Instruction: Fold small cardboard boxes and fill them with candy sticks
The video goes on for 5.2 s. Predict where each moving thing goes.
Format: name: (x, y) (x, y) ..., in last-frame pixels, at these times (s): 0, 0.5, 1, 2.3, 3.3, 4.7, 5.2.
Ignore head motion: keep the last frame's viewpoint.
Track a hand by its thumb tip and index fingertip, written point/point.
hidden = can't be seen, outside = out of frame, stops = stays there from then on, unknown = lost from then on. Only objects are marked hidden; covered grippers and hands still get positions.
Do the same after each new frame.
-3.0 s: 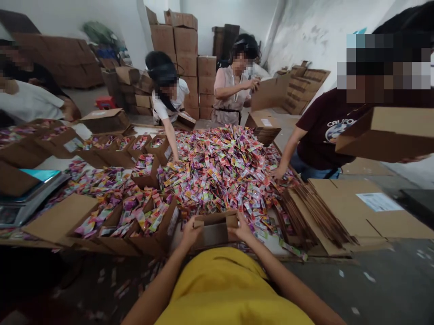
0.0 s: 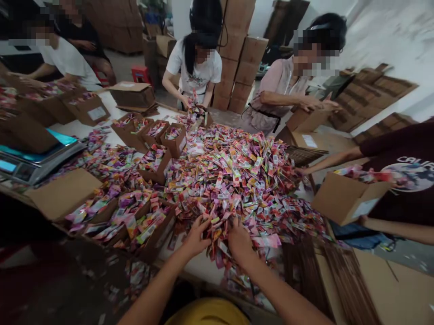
small brown cardboard box: (217, 240) (227, 239) (215, 240) (188, 237) (145, 242) (151, 244) (151, 244)
handful of colorful candy sticks: (224, 227) (238, 230) (218, 231) (185, 233) (144, 238) (149, 240) (149, 240)
left hand: (209, 238)/(212, 219) (214, 229)/(219, 218) (204, 232)/(205, 219) (137, 257)/(137, 247) (108, 249)/(118, 236) unknown
right hand: (233, 231)/(227, 221) (262, 224)/(261, 214) (221, 246)/(215, 240) (190, 250)/(182, 255) (165, 254)/(152, 248) unknown

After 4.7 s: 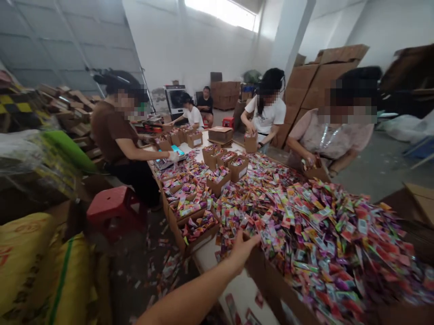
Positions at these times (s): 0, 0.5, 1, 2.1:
small brown cardboard box: hidden (235, 255) (247, 291) (253, 297)

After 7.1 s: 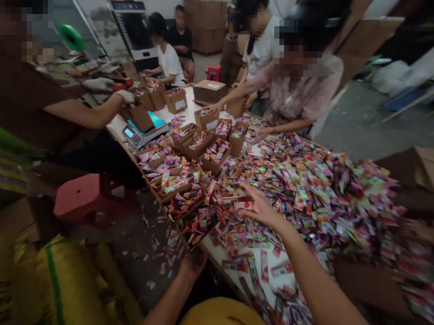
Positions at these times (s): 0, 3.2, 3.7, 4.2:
small brown cardboard box: hidden (322, 296) (285, 264) (282, 289)
left hand: (200, 251)/(200, 247) (295, 233)/(280, 228) (288, 258)/(264, 226) (260, 272)/(265, 251)

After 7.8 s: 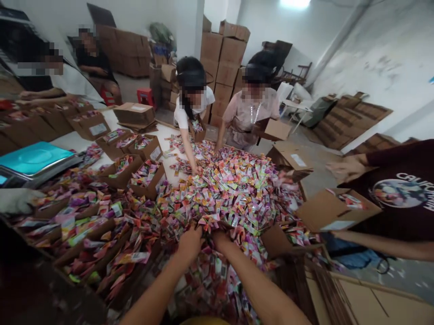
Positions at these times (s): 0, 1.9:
small brown cardboard box: (207, 242) (160, 283)
handful of colorful candy sticks: (209, 226) (155, 279)
left hand: (203, 239)/(203, 228) (130, 299)/(147, 289)
right hand: (210, 241)/(210, 239) (176, 280)/(171, 285)

